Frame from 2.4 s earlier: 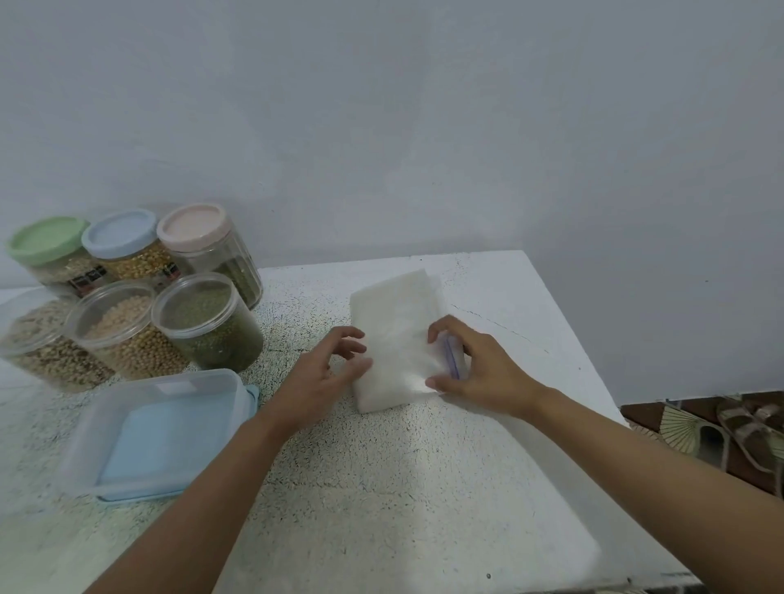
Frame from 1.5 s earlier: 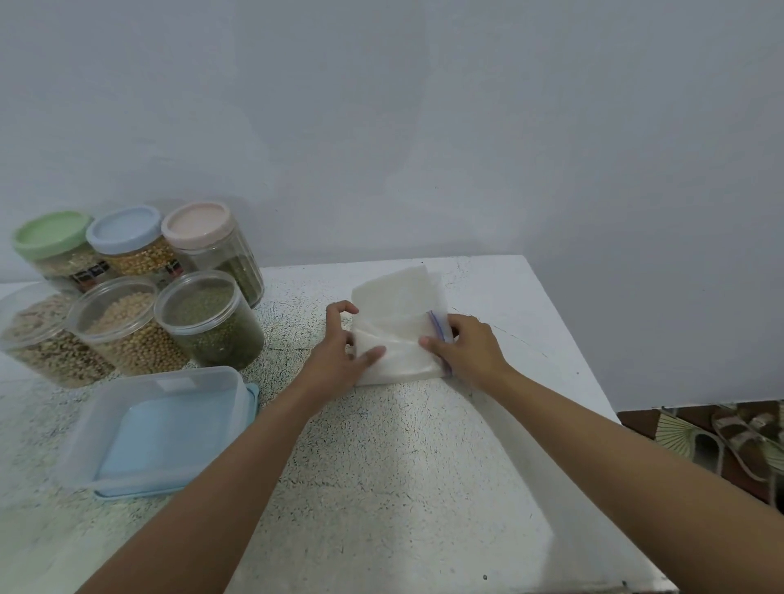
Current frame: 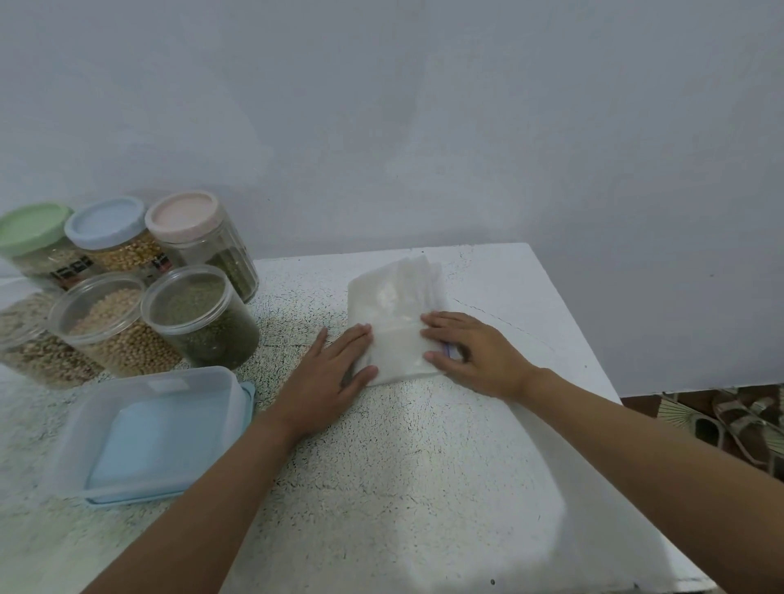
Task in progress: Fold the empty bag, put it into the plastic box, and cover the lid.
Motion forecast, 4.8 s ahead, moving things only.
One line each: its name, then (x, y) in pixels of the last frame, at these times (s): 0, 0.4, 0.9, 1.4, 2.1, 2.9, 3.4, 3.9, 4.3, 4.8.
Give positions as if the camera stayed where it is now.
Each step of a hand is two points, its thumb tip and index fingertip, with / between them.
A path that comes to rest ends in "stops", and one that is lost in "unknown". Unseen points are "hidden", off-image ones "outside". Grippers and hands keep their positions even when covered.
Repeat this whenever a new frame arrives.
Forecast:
translucent zip bag with purple seal: (397, 325) (399, 325) (402, 316) (397, 319) (396, 313) (398, 318) (391, 319) (398, 322) (377, 314) (208, 294)
left hand: (374, 363)/(371, 325) (353, 350)/(364, 325) (359, 355)/(370, 341) (360, 328)/(366, 336) (355, 314)/(352, 284) (389, 324)/(370, 285) (377, 314)/(356, 318) (381, 318)/(380, 300) (355, 307)/(355, 277) (129, 273)/(171, 237)
right hand: (426, 352)/(422, 326) (451, 373)/(428, 318) (433, 336)/(443, 333) (434, 318)/(459, 333) (428, 295)/(456, 311) (428, 310)/(411, 281) (428, 308)/(413, 279) (429, 302)/(437, 273) (415, 309)/(394, 295) (282, 281)/(258, 225)

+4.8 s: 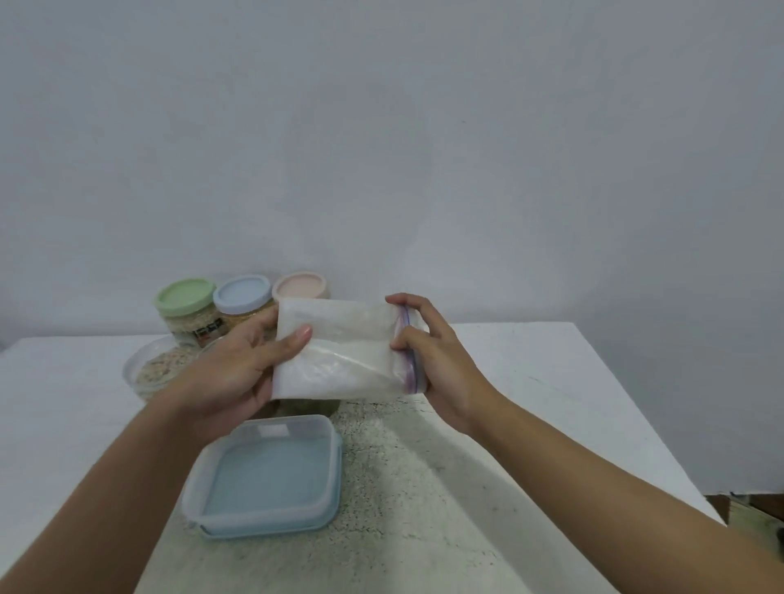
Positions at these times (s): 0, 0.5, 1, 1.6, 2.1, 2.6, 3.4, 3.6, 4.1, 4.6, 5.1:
translucent zip bag with purple seal: (348, 349) (254, 416) (246, 439) (249, 471) (255, 468) (263, 470) (250, 465) (239, 457) (212, 456) (198, 468) (244, 488)
clear plastic box: (263, 473) (263, 473) (263, 473) (263, 473) (263, 473) (263, 473) (256, 468) (235, 457) (204, 455) (187, 474) (233, 495)
light blue box lid: (268, 483) (268, 483) (268, 483) (268, 483) (268, 483) (268, 483) (268, 483) (268, 483) (258, 512) (255, 405) (231, 441)
left hand: (307, 331)/(325, 307) (215, 406)/(220, 408) (217, 418)/(227, 412) (221, 447)/(234, 432) (227, 465)/(244, 442) (242, 482)/(257, 444) (223, 464)/(235, 423) (209, 442)/(223, 405) (187, 450)/(193, 411) (172, 464)/(182, 430) (224, 475)/(227, 441)
right hand: (397, 342)/(385, 301) (308, 407)/(300, 375) (290, 427)/(285, 394) (291, 459)/(294, 437) (296, 462)/(298, 455) (292, 483)/(297, 460) (279, 453)/(288, 438) (313, 399)/(307, 403) (296, 458)/(303, 435) (294, 419)/(286, 403) (286, 463)/(274, 452)

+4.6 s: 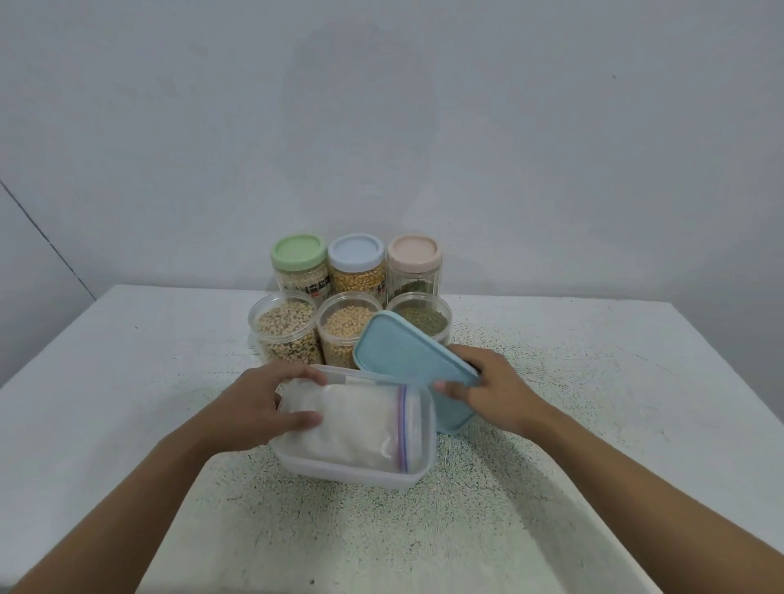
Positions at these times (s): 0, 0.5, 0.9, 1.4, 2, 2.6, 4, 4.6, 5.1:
translucent zip bag with purple seal: (353, 423) (396, 444) (395, 453) hidden hidden hidden hidden hidden hidden
clear plastic box: (353, 427) (397, 450) (400, 455) (399, 470) (405, 468) (394, 466) (401, 481) hidden hidden
light blue box lid: (414, 365) (400, 398) (411, 402) (406, 419) (405, 421) (395, 418) (395, 431) (402, 458) (406, 464)
left hand: (321, 416)/(326, 384) (364, 431)/(376, 399) (348, 416)/(366, 390) (356, 409)/(341, 421) (366, 451)/(348, 393) (366, 428)/(353, 388) (347, 402)/(363, 392) (416, 381)/(411, 395) (416, 383)/(414, 392)
right hand: (435, 382)/(428, 366) (438, 424)/(427, 412) (419, 439)/(430, 429) (410, 455)/(417, 376) (405, 445)/(403, 364) (395, 423)/(402, 365) (399, 401)/(414, 371) (418, 382)/(421, 396) (414, 383)/(423, 399)

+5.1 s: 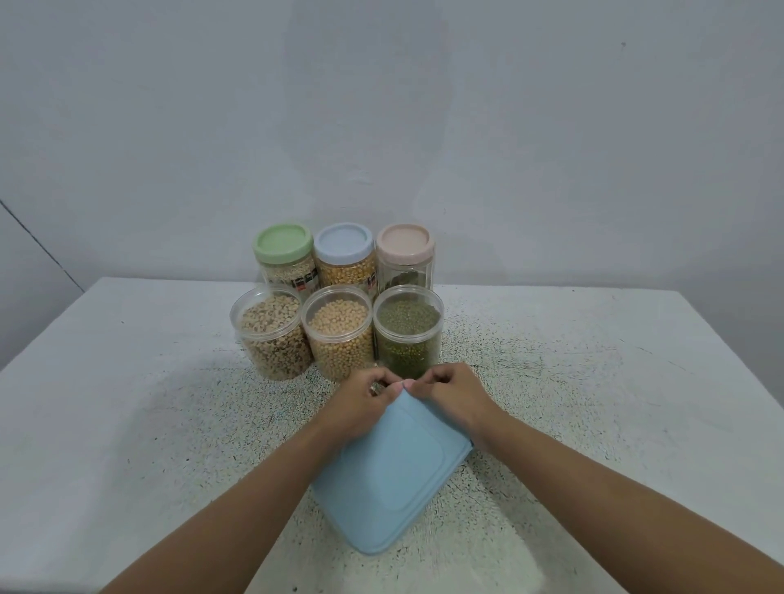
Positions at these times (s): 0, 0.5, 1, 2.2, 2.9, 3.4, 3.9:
clear plastic box: hidden hidden (429, 552) (469, 538) (464, 500) (488, 451) (495, 390)
light blue box lid: (392, 469) (409, 472) (430, 469) (454, 458) (466, 426) (491, 388) (489, 339)
left hand: (405, 381)/(404, 390) (390, 387)/(406, 386) (440, 379)/(431, 398) (447, 378)/(431, 388) (427, 403)/(423, 379) (456, 396)/(449, 364) (466, 385)/(467, 362)
right hand: (403, 382)/(412, 398) (420, 384)/(451, 403) (446, 385)/(450, 400) (449, 397)/(464, 386) (486, 369)/(504, 368) (511, 342)/(527, 342) (502, 301)/(513, 303)

